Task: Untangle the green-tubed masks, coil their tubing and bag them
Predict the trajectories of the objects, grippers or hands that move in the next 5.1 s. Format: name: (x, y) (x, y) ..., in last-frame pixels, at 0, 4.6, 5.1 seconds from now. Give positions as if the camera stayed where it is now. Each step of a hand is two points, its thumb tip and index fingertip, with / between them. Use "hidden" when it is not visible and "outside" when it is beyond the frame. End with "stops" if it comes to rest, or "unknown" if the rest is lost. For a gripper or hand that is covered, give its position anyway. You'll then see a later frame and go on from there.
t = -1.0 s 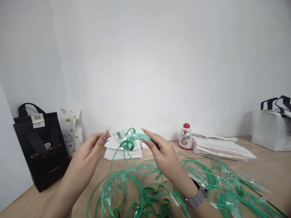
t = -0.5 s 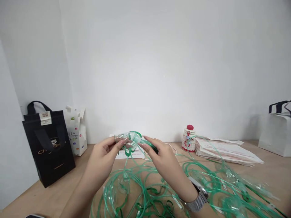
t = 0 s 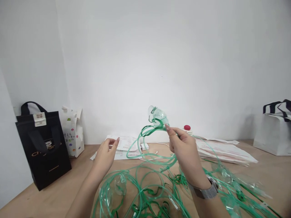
clear oxygen mask with green tubing: (156, 130) hidden (170, 180)
white pouch with red print: (122, 145) (133, 185) (133, 186)
left hand: (119, 139)/(118, 142) (125, 208)/(128, 209) unknown

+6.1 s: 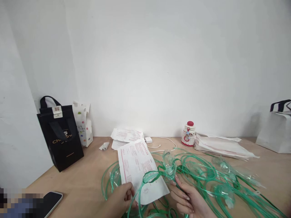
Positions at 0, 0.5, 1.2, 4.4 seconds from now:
clear oxygen mask with green tubing: (164, 173) (161, 176) (158, 178) hidden
white pouch with red print: (141, 171) (140, 171) (139, 171) (134, 162)
left hand: (135, 207)/(133, 199) (137, 206)/(134, 198) (136, 201)/(135, 199) (140, 193)/(146, 180)
right hand: (177, 178)/(179, 188) (173, 181)/(177, 193) (170, 182)/(174, 194) unknown

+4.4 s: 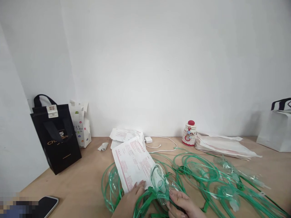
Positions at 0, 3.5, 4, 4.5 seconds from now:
white pouch with red print: (134, 163) (127, 172) (122, 180) (123, 181)
left hand: (141, 197)/(147, 183) (138, 198)/(147, 197) (141, 208)/(146, 210) (146, 205)/(158, 196)

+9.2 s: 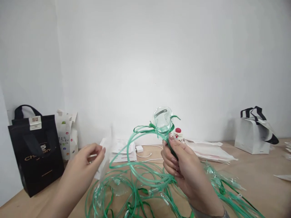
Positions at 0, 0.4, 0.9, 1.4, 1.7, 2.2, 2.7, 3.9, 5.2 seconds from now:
clear oxygen mask with green tubing: (157, 136) (158, 138) (161, 137) (166, 139) (163, 142) (159, 143) (153, 148) (147, 151) (139, 155)
white pouch with red print: (104, 154) (124, 164) (112, 177) (111, 186) (115, 189) stops
left hand: (106, 148)/(99, 160) (120, 166)/(112, 175) (126, 176)/(123, 185) (136, 180)/(135, 182) (110, 155)/(132, 147) (131, 169)/(133, 150) (133, 179)/(130, 155) (114, 149)/(125, 153) (103, 146)/(95, 160)
right hand: (167, 133)/(166, 145) (166, 134)/(171, 150) (165, 138)/(173, 155) (169, 142)/(182, 160) (169, 145)/(182, 162) (167, 143)/(180, 158) (160, 147)/(175, 164) (154, 148)/(167, 158) (151, 144)/(145, 151)

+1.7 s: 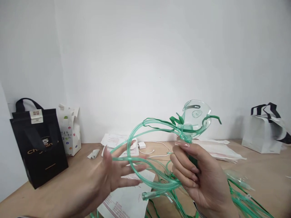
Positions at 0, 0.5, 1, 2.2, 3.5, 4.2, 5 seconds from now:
clear oxygen mask with green tubing: (173, 139) (168, 140) (160, 145) (153, 149) (144, 153) (143, 155) (143, 159)
left hand: (113, 152)/(137, 144) (135, 168)/(137, 147) (138, 178)/(134, 152) (116, 146)/(129, 150) (105, 142)/(97, 157) (99, 142)/(92, 149) (112, 146)/(110, 148)
right hand: (180, 143)/(196, 162) (177, 140)/(192, 157) (168, 145)/(186, 163) (161, 146)/(176, 157) (157, 141)/(151, 148) (159, 142)/(155, 145) (157, 141)/(160, 152)

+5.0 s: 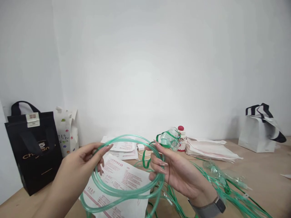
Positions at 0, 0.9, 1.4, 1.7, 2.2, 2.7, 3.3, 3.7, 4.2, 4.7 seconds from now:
clear oxygen mask with green tubing: (141, 160) (134, 155) (130, 152) (127, 158) (122, 166) (124, 161) (122, 163) (125, 162) (126, 162) (127, 164)
left hand: (111, 148)/(108, 151) (94, 140)/(92, 149) (82, 138)/(79, 147) (90, 138)/(88, 146) (113, 152)/(106, 161) (111, 145)/(108, 153) (95, 137)/(92, 155) (95, 140)/(95, 149) (91, 142)/(91, 148) (91, 143)/(89, 147)
right hand: (155, 143)/(158, 153) (156, 146)/(148, 140) (157, 141)/(152, 143) (143, 154)/(139, 156) (135, 165)/(137, 179) (137, 154)/(134, 158) (138, 151)/(128, 159) (138, 151)/(131, 155) (144, 147)/(136, 155) (139, 158)/(143, 167)

